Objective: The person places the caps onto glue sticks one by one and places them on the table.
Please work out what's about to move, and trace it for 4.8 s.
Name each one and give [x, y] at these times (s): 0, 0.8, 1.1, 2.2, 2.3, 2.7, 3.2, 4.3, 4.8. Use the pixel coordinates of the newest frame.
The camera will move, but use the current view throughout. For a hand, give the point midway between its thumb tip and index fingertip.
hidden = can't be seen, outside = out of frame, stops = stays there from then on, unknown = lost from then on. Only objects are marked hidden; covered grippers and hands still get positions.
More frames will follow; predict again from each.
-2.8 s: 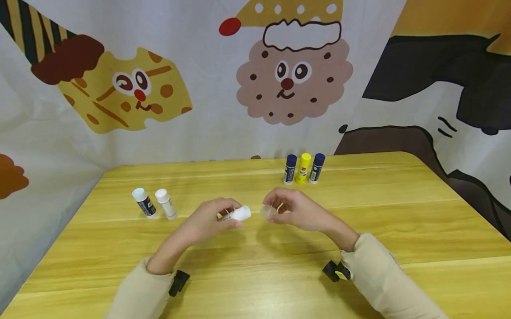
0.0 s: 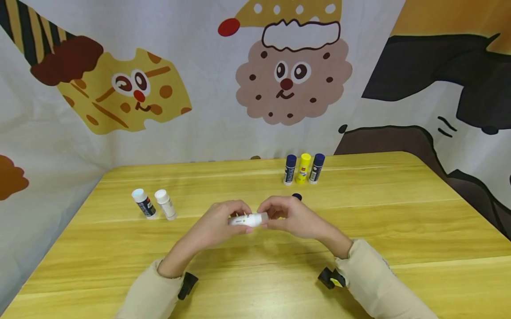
white glue stick: [244, 221] [246, 222] [246, 223] [244, 220] [244, 220] [245, 220] [250, 218] [273, 201] [288, 192]
translucent cap: [262, 218] [261, 220] [261, 221] [259, 218] [260, 218] [261, 216] [266, 212] [290, 193] [305, 185]
left hand: [253, 226] [254, 227] [254, 228] [252, 225] [252, 224] [253, 224] [248, 220] [228, 215] [213, 214]
right hand: [261, 221] [260, 222] [260, 223] [260, 222] [260, 222] [260, 221] [264, 216] [288, 197] [303, 189]

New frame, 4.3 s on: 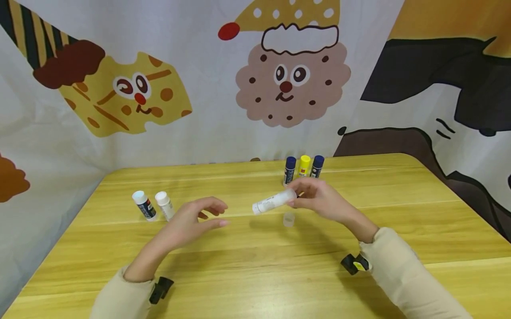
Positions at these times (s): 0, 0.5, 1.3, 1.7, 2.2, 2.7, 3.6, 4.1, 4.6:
white glue stick: [272, 202] [288, 194] [308, 187] [314, 185] [325, 182] [330, 179] [332, 175] stops
translucent cap: [290, 194] [304, 187] [321, 178] [327, 175] [335, 173] [340, 168] [339, 165] [336, 164] [333, 162]
left hand: [228, 216] [213, 216] [187, 213] [175, 214] [163, 217] [150, 217] [137, 217] stops
right hand: [287, 199] [302, 191] [317, 181] [324, 178] [333, 174] [338, 170] [338, 165] [335, 164] [334, 162]

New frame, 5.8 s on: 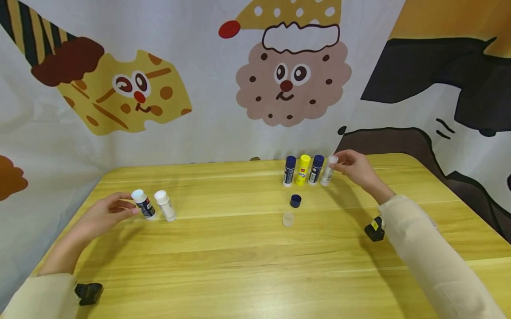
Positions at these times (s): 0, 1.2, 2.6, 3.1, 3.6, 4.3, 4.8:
right hand: [334, 161] [324, 177] [300, 197] stops

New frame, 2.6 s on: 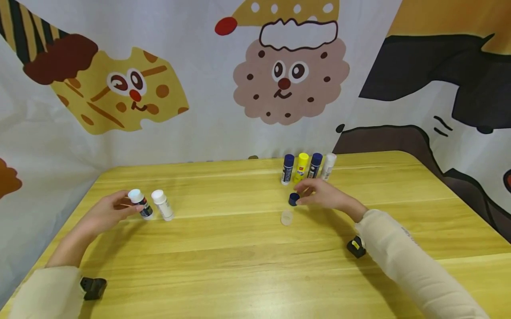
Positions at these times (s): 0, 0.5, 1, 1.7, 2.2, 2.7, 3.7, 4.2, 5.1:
navy-labeled glue stick: [141, 204] [141, 204] [140, 206] [134, 210] [138, 213] [146, 218] [168, 221] [179, 218] [201, 212]
navy blue cap: [294, 198] [294, 199] [294, 199] [294, 199] [295, 199] [298, 197] [304, 195] [302, 194] [287, 195]
left hand: [143, 202] [144, 202] [143, 204] [139, 207] [142, 210] [150, 215] [175, 218] [188, 213] [211, 212]
right hand: [298, 196] [296, 198] [296, 200] [296, 200] [297, 200] [300, 199] [305, 196] [302, 197] [286, 198]

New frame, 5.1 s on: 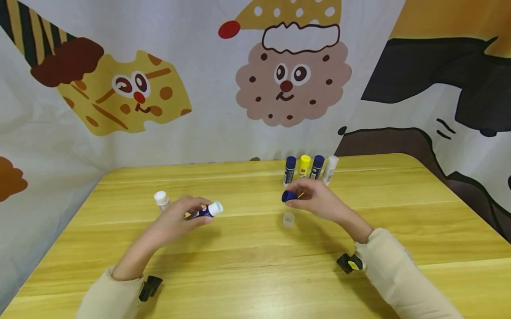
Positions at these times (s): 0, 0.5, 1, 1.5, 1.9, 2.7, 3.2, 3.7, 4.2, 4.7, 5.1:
navy-labeled glue stick: [204, 213] [216, 211] [227, 215] [235, 218] [238, 215] [239, 218] [240, 217] stops
navy blue cap: [289, 197] [279, 202] [270, 208] [261, 214] [263, 213] [263, 213] [263, 214] [262, 216] stops
left hand: [213, 213] [227, 212] [237, 219] [245, 222] [249, 220] [250, 222] [252, 223] stops
right hand: [288, 200] [278, 206] [267, 212] [260, 218] [260, 217] [260, 217] [260, 217] [260, 220] stops

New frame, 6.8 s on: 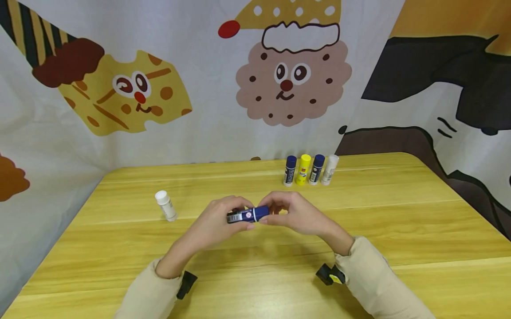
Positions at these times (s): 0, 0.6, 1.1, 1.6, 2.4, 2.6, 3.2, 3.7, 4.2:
navy-labeled glue stick: [244, 215] [253, 209] [269, 199] [286, 192] [321, 186] [329, 184] [345, 178] [347, 173] [346, 173]
navy blue cap: [262, 212] [272, 204] [287, 192] [303, 184] [335, 177] [343, 175] [356, 167] [357, 162] [355, 162]
left hand: [255, 220] [245, 213] [222, 204] [196, 193] [163, 188] [161, 190] [164, 199] [167, 204] [167, 204]
right hand: [261, 217] [272, 209] [287, 195] [302, 188] [332, 179] [340, 176] [354, 168] [356, 161] [353, 160]

